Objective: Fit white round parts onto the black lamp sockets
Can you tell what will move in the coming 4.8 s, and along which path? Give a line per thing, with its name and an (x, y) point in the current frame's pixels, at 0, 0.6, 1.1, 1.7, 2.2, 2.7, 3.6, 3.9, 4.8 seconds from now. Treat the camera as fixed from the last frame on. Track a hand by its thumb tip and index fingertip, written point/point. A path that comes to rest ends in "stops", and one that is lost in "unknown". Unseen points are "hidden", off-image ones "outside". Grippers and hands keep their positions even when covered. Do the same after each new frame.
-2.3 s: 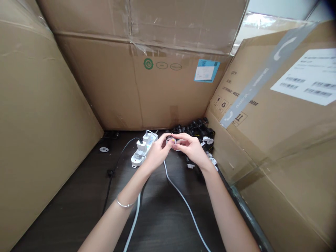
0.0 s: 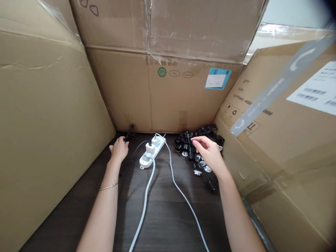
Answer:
black miniature street lamp with white base: (127, 137) (121, 140) (125, 138) (124, 141) (123, 144) stops
black three-headed miniature street lamp: (206, 177) (206, 177) (206, 177) (206, 177) (206, 177) (207, 186) (185, 158) (175, 143) (153, 142)
white round part: (197, 172) (197, 172) (197, 172) (197, 172) (197, 172) (192, 176) (186, 181) stops
small black lantern head: (122, 172) (122, 172) (122, 172) (122, 172) (122, 172) (122, 172) (122, 172) (122, 172) (161, 164)
left hand: (127, 142)/(125, 137) (127, 146)/(124, 145) (127, 145)/(125, 142) (147, 129)/(147, 124) (173, 143)/(174, 137) (179, 151)/(181, 147) (189, 161)/(189, 162) (180, 143)/(181, 149) (158, 144)/(158, 144)
right hand: (194, 141)/(191, 141) (196, 141)/(193, 140) (222, 139)/(219, 138) (198, 167)/(201, 162) (200, 154)/(199, 152) (193, 172)/(199, 169) (192, 139)/(194, 141) (185, 148)/(184, 152) unknown

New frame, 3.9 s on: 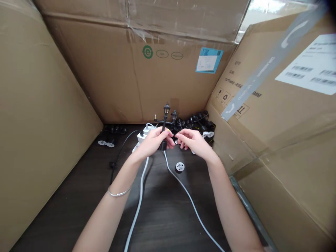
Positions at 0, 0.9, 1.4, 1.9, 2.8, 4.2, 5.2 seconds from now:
black three-headed miniature street lamp: (164, 128) (142, 129) (150, 132) (160, 131) (160, 132) (161, 134) (169, 135)
small black lantern head: (112, 165) (154, 153) (179, 145) (177, 131) (175, 133) (177, 133) (180, 123)
left hand: (172, 130)/(172, 136) (149, 133)/(149, 133) (162, 134)/(156, 139) (168, 136)/(159, 142) (168, 136)/(166, 140) (167, 126)/(166, 140) (172, 127)/(174, 138)

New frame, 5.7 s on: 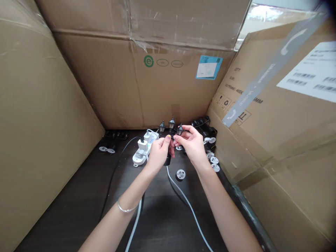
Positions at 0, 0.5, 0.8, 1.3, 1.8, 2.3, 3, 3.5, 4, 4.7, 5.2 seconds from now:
black three-headed miniature street lamp: (169, 145) (168, 145) (166, 146) (167, 147) (167, 148) (165, 149) (159, 142) (159, 139) (160, 135) stops
white round part: (181, 174) (181, 174) (181, 174) (181, 174) (181, 174) (181, 174) (181, 174) (181, 175) (179, 144) (178, 141) (174, 141)
small black lantern head: (180, 130) (177, 128) (177, 129) (179, 130) (179, 134) (177, 134) (170, 128) hidden hidden hidden hidden
left hand: (171, 134)/(173, 147) (170, 134)/(173, 145) (171, 134)/(172, 146) (174, 137)/(172, 149) (173, 136)/(169, 148) (172, 136)/(169, 148) (164, 133)/(164, 137) (163, 139)/(165, 134) (160, 131)/(166, 129) (165, 133)/(166, 132) (167, 134)/(167, 131)
right hand: (174, 136)/(180, 128) (176, 134)/(177, 127) (176, 145)/(176, 122) (175, 145)/(177, 121) (175, 143)/(173, 124) (175, 141)/(172, 130) (178, 143)/(180, 135) (180, 178)/(179, 169) (178, 143)/(179, 140) (178, 140)/(180, 136) (175, 140)/(181, 135)

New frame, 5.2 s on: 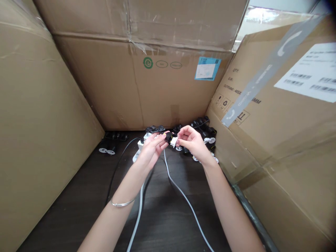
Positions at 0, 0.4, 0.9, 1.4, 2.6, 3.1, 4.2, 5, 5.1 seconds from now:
black three-headed miniature street lamp: (163, 134) (165, 135) (165, 135) (168, 138) (169, 138) stops
left hand: (167, 135)/(167, 132) (170, 137)/(166, 132) (172, 138)/(167, 135) (175, 140)/(168, 132) (176, 141)/(176, 131) (179, 143)/(179, 132) (176, 141)/(177, 133) (177, 142)/(177, 134) (176, 142)/(177, 137)
right hand: (175, 141)/(181, 135) (176, 141)/(179, 132) (178, 139)/(177, 134) (179, 137)/(179, 132) (179, 136)/(175, 133) (177, 135)/(178, 135) stops

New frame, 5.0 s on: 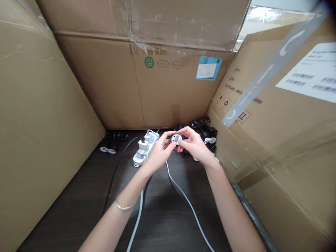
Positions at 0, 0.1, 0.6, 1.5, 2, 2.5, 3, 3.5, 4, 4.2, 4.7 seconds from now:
black three-headed miniature street lamp: (171, 139) (172, 139) (173, 140) (172, 142) (171, 143) (170, 142) (170, 141) (169, 139) (127, 114) (104, 134) (109, 139)
white round part: (176, 139) (177, 141) (179, 142) (177, 144) (176, 145) (174, 144) (173, 142) (173, 140) (124, 124) (106, 142) (111, 148)
left hand: (177, 142)/(178, 134) (177, 141)/(178, 136) (178, 143)/(178, 139) (179, 148)/(174, 141) (177, 143)/(174, 142) (175, 140)/(173, 141) (176, 146)/(175, 138) (176, 142)/(175, 137) (130, 128)/(132, 117) (107, 142)/(111, 133) (111, 146)/(117, 141)
right hand: (177, 142)/(178, 135) (177, 142)/(177, 136) (179, 139)/(178, 137) (177, 141)/(176, 139) (175, 142)/(174, 140) (173, 146)/(174, 139) (174, 145)/(174, 138) (174, 143)/(173, 136) (179, 137)/(177, 128) (179, 137)/(176, 130) (179, 137)/(176, 132)

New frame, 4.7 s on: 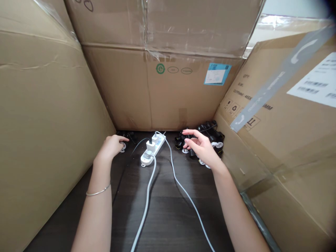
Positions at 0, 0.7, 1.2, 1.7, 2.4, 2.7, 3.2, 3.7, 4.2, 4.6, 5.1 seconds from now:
black miniature street lamp with yellow wires: hidden hidden hidden hidden hidden (201, 142) (201, 134) (188, 129) (190, 132) (190, 135) (188, 136)
white round part: hidden hidden hidden hidden hidden (198, 151) (193, 145) (185, 146) (182, 146) (175, 138) (178, 136)
black miniature street lamp: hidden hidden hidden hidden (190, 145) (190, 145) (189, 156) (181, 164) stops
left hand: (121, 145)/(127, 140) (128, 146)/(129, 141) (119, 147)/(120, 148) (122, 151)/(124, 153) unknown
right hand: (186, 140)/(183, 134) (186, 140)/(183, 135) (187, 140)/(183, 136) (188, 139)/(184, 136) (199, 149)/(195, 142) (199, 143)/(195, 139) (200, 133)/(200, 131) (196, 130)/(192, 129) (192, 134)/(191, 128) (190, 137)/(190, 129) (190, 137)/(190, 130)

